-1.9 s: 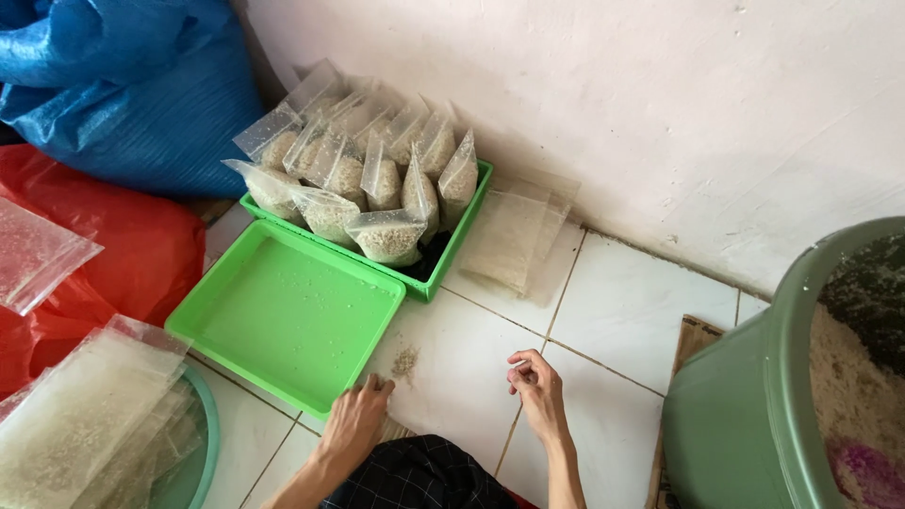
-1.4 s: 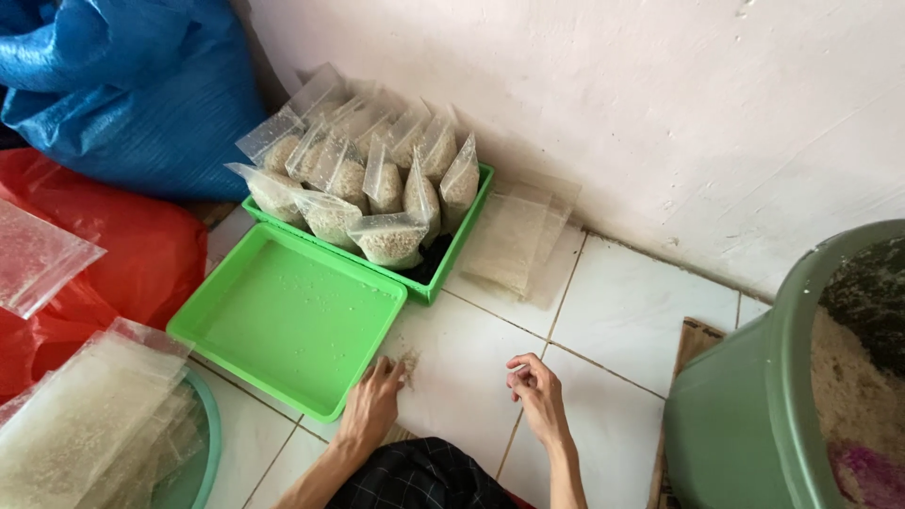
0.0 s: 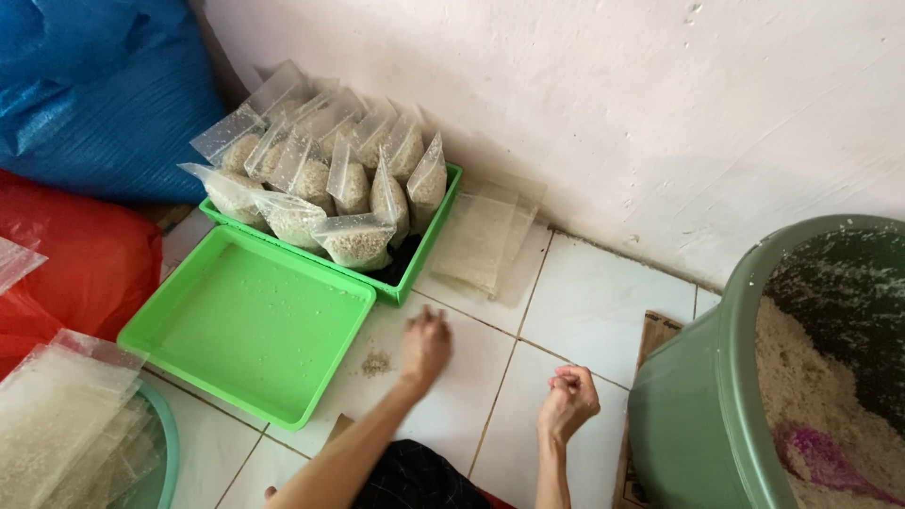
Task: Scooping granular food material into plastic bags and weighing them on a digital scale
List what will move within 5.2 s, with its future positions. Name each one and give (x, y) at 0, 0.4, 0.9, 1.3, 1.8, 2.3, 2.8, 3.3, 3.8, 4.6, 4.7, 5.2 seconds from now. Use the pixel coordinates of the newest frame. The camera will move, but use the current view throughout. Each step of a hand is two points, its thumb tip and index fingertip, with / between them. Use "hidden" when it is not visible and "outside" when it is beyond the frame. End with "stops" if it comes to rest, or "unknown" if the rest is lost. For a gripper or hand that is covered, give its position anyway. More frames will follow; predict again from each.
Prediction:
black digital kitchen scale: hidden hidden outside outside outside outside (534, 359) (531, 340) (533, 345) (526, 358) (522, 361) (521, 351)
left hand: (440, 325)/(442, 316) (422, 329)/(412, 322) (545, 405)/(545, 387) outside outside (597, 477)/(595, 477) (470, 339)/(478, 325) (480, 353)/(483, 329) (485, 361)/(489, 341) (471, 369)/(469, 362) (468, 368)/(465, 365) (469, 356)/(469, 346)
right hand: (563, 385)/(555, 373) (549, 375)/(544, 366) (561, 375)/(555, 372) outside outside outside (547, 422)/(547, 400) (548, 402)/(561, 380) (554, 408)/(565, 385) (551, 424)/(561, 406) (549, 427)/(558, 408) (543, 414)/(554, 397)

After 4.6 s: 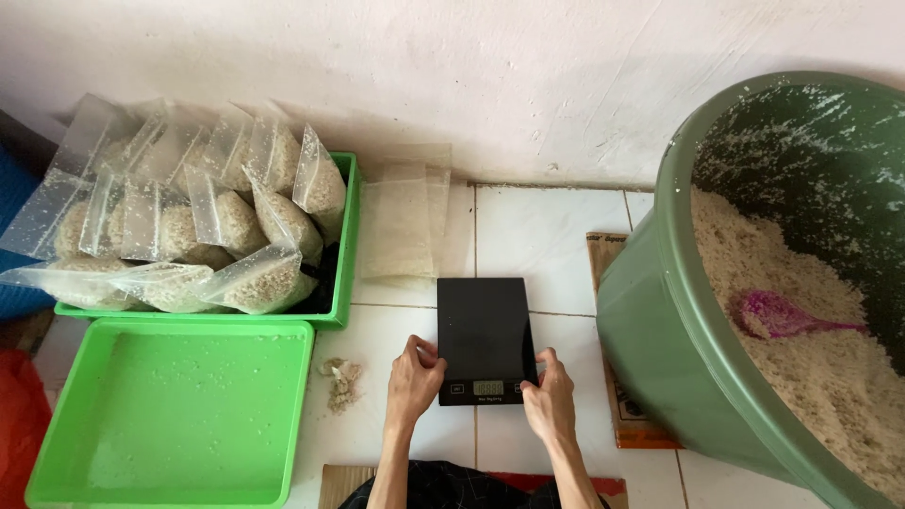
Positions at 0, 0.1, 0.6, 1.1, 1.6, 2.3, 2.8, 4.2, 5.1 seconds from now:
black digital kitchen scale: (485, 339) (483, 343) (479, 333) (472, 311) stops
clear plastic zip bag: hidden hidden hidden hidden hidden hidden hidden (506, 266) outside
left hand: (436, 365)/(432, 358) (433, 364)/(430, 362) (430, 352)/(426, 343) (422, 345)/(421, 341) (421, 345)/(421, 336) (449, 352)/(445, 317) (438, 311)/(411, 285) (498, 364)/(452, 320) outside
right hand: (529, 386)/(534, 365) (529, 390)/(532, 367) (520, 379)/(525, 358) (515, 381)/(521, 357) (523, 375)/(532, 359) (497, 383)/(481, 327) (488, 369)/(489, 352) (685, 243)/(679, 174) outside

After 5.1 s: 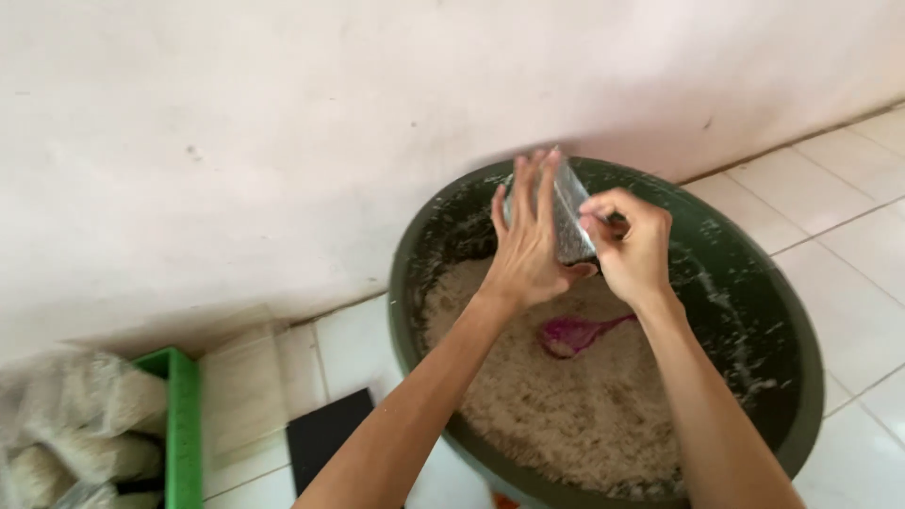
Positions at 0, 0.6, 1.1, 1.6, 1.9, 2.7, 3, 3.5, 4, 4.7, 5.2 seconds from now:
pink plastic scoop: (573, 334) (573, 334) (573, 334) (568, 339) (571, 343) (552, 328) (567, 322) (621, 248) (586, 245) (592, 209) (608, 295)
clear plastic zip bag: (563, 212) (578, 250) (576, 257) (558, 247) (552, 241) (554, 241) (555, 248) (555, 260) (559, 260) (541, 244) (539, 241)
left hand: (595, 269)/(552, 151) (577, 279)/(573, 199) (561, 285)/(578, 217) (554, 275)/(559, 214) (557, 267)/(552, 205) (554, 271)/(548, 213) (558, 274)/(547, 216) (562, 292)/(550, 223) (555, 289)/(550, 223) (548, 266)/(530, 206) (546, 263)/(527, 203)
right hand: (582, 216)/(581, 203) (605, 245)/(602, 207) (604, 255)/(599, 219) (604, 334)/(606, 330) (599, 334)/(607, 335) (567, 323)/(579, 323) (600, 314)/(600, 311) (663, 256)/(677, 274) (618, 255)/(630, 270) (623, 226)/(637, 237) (636, 296)/(643, 301)

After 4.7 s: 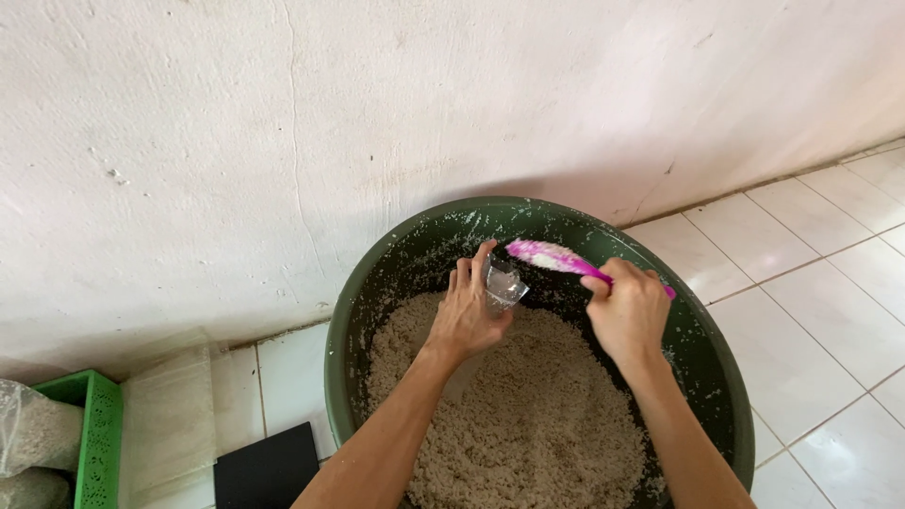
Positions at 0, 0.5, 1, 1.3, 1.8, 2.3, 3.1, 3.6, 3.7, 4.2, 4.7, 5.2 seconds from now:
pink plastic scoop: (554, 257) (570, 333) (529, 356) (522, 373) (546, 359) (571, 303) (555, 281) (545, 284) (542, 283) (554, 258) (524, 337) (509, 364)
clear plastic zip bag: (502, 287) (500, 285) (500, 282) (499, 283) (506, 297) (511, 303) (514, 306) (516, 304) (516, 304) (507, 295) (491, 272) (484, 263)
left hand: (507, 310)/(493, 247) (505, 307)/(489, 244) (504, 305)/(488, 244) (506, 305)/(489, 246) (516, 322)/(499, 264) (522, 331)/(506, 269) (521, 332)/(504, 261) (517, 331)/(505, 259) (516, 328)/(505, 258) (508, 316)/(496, 248) (509, 284)/(479, 223) (496, 277)/(476, 224)
right hand: (585, 275)/(598, 287) (598, 335)/(604, 341) (556, 353)/(559, 351) (543, 366)/(549, 370) (591, 354)/(592, 366) (612, 314)/(604, 326) (596, 299)/(597, 307) (588, 301)/(595, 309) (585, 299)/(592, 306) (595, 280)/(607, 283) (547, 361)/(549, 367) (530, 360)/(537, 361)

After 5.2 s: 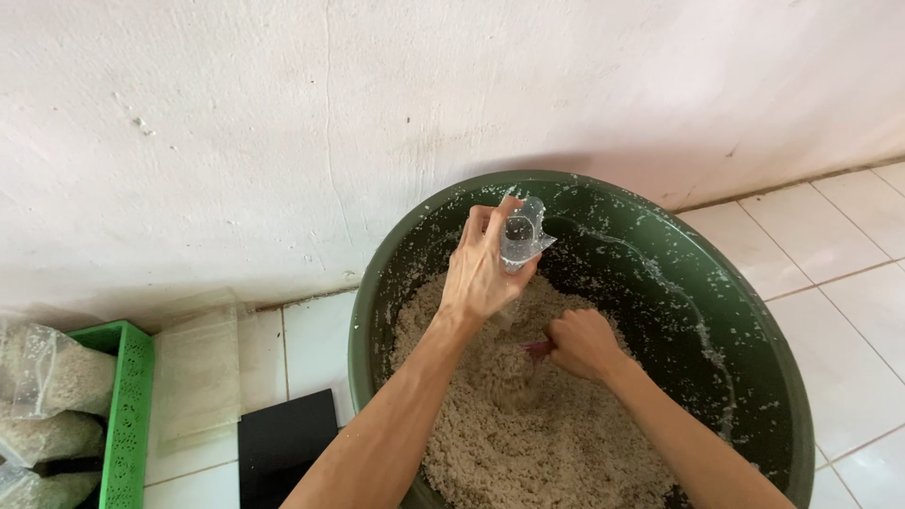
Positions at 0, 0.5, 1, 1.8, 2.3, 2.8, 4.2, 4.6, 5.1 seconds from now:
pink plastic scoop: (536, 349) (547, 363) (629, 304) (614, 287) (584, 301) (570, 261) (535, 351) (537, 365) (591, 343)
clear plastic zip bag: (522, 243) (530, 256) (546, 275) (559, 300) (565, 304) (546, 284) (520, 249) (531, 274) (540, 284)
left hand: (534, 259)/(517, 200) (539, 278)/(522, 227) (537, 294)/(534, 239) (547, 332)/(564, 247) (550, 328)/(571, 255) (538, 306)/(546, 226) (524, 260)/(507, 192) (538, 284)/(544, 237) (552, 303)/(539, 248)
right hand: (559, 347)/(566, 349) (578, 346)/(578, 353) (682, 306)/(681, 322) (666, 286)/(675, 291) (610, 304)/(618, 298) (619, 279)/(620, 286) (556, 347)/(566, 357) (576, 350)/(580, 361) (636, 340)/(651, 352)

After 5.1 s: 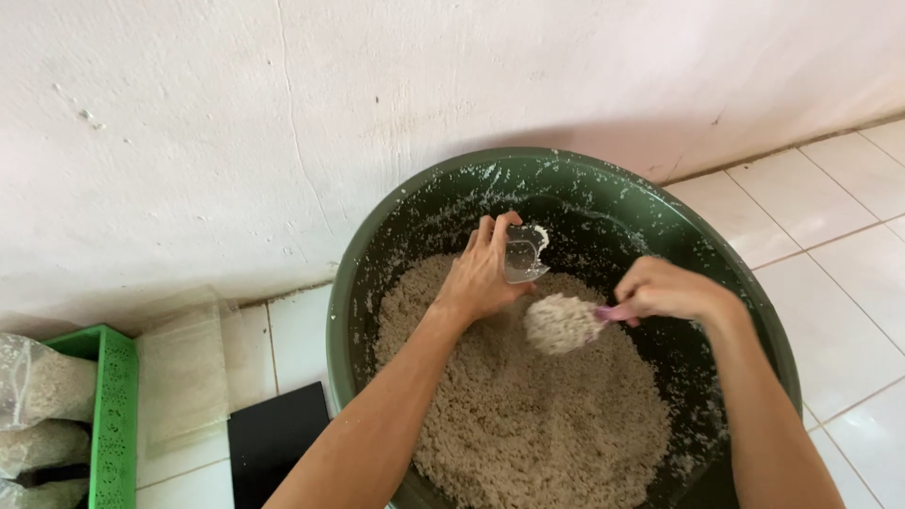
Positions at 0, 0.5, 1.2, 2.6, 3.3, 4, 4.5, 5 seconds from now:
pink plastic scoop: (577, 320) (607, 284) (601, 272) (548, 347) (585, 265) (575, 234) (560, 239) (589, 279)
clear plastic zip bag: (522, 263) (536, 282) (538, 291) (516, 271) (507, 279) (519, 278) (519, 279) (518, 271)
left hand: (534, 281)/(519, 227) (536, 312)/(534, 252) (527, 270)/(531, 275) (484, 241)/(487, 247) (484, 245)/(491, 241) (489, 247)/(500, 254) (486, 243)/(496, 251) (486, 243)/(494, 243)
right hand: (621, 314)/(636, 325) (648, 289)/(662, 306) (647, 283)/(656, 291) (570, 338)/(581, 331) (633, 277)/(661, 289) (623, 254)/(634, 269) (606, 262)/(613, 256) (625, 295)/(634, 299)

